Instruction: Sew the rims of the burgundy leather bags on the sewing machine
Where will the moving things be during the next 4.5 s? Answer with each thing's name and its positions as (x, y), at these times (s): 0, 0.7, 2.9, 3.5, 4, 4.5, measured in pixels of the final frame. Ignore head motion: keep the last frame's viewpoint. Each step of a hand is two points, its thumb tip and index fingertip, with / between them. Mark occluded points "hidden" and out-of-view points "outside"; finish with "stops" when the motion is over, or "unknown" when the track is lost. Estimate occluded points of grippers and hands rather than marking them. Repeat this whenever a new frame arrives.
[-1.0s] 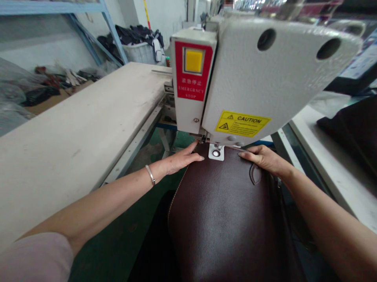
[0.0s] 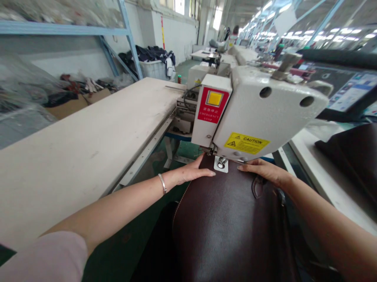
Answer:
burgundy leather bag: (231, 222) (234, 224) outside (187, 273) (185, 222) (187, 218)
left hand: (216, 174)/(213, 155) (221, 174)/(218, 154) (222, 252)/(202, 244) (200, 181)/(182, 185) (198, 154)/(185, 159) (196, 150)/(190, 151)

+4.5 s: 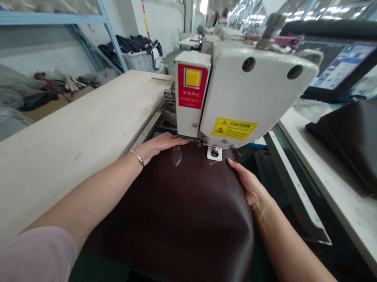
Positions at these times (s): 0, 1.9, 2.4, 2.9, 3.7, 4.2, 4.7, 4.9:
burgundy leather bag: (183, 211) (176, 213) (181, 211) (179, 210) (170, 244) (196, 276) outside outside
left hand: (187, 143)/(182, 145) (188, 144)/(182, 147) (192, 144)/(186, 148) (188, 144)/(182, 152) (182, 160)/(167, 171) unknown
right hand: (226, 165)/(216, 164) (222, 162)/(222, 158) (226, 160)/(224, 153) (221, 159)/(220, 156) (223, 210)/(222, 194) (226, 219)/(227, 200) unknown

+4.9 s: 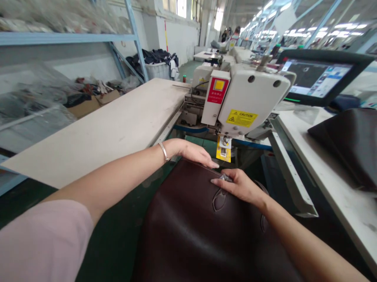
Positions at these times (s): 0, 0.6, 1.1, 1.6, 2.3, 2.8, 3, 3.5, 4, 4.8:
burgundy leather bag: (215, 229) (231, 198) (234, 184) (234, 182) (234, 181) (236, 183) (236, 184) (235, 185) (238, 185) (238, 193)
left hand: (215, 170)/(209, 170) (212, 152)/(206, 150) (215, 140)/(219, 138) (212, 139)/(215, 137) (215, 142)/(221, 137) (216, 143)/(222, 139) (218, 145)/(220, 137) (223, 149)/(221, 141) (226, 150)/(223, 141) (225, 160)/(220, 155)
right hand: (214, 180)/(223, 186) (238, 160)/(247, 169) (242, 144)/(250, 153) (243, 144)/(246, 150) (242, 144)/(246, 151) (242, 143)/(245, 150) (239, 146)/(236, 147) (236, 146)/(233, 145) (239, 146)/(236, 147) (244, 150)/(243, 150)

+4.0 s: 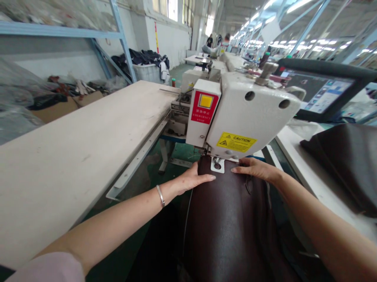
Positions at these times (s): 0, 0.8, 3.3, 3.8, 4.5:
left hand: (218, 177)/(215, 161) (216, 192)/(211, 179) unknown
right hand: (233, 169)/(230, 167) (239, 171)/(237, 168) unknown

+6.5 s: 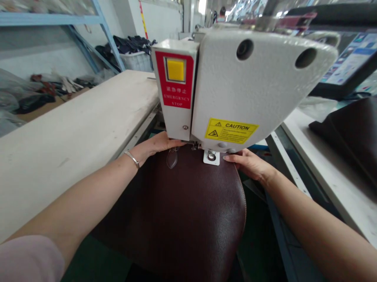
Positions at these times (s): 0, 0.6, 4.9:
left hand: (187, 144)/(187, 140) (185, 144)/(185, 141) (176, 149)/(170, 153)

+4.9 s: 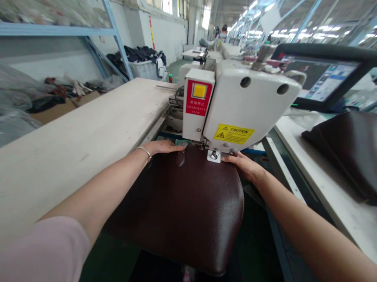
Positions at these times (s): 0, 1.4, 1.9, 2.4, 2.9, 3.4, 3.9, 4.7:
burgundy leather bag: (183, 205) outside (221, 249) (227, 212) (226, 206) stops
left hand: (183, 149)/(177, 153) (225, 238)/(223, 218) (201, 178)/(189, 178) (202, 154)/(207, 149) (201, 154)/(206, 151) (202, 157)/(206, 151) unknown
right hand: (222, 158)/(223, 149) (203, 214)/(213, 216) (238, 195)/(251, 203) (240, 160)/(251, 168) (240, 158)/(252, 166) (240, 160)/(250, 167) stops

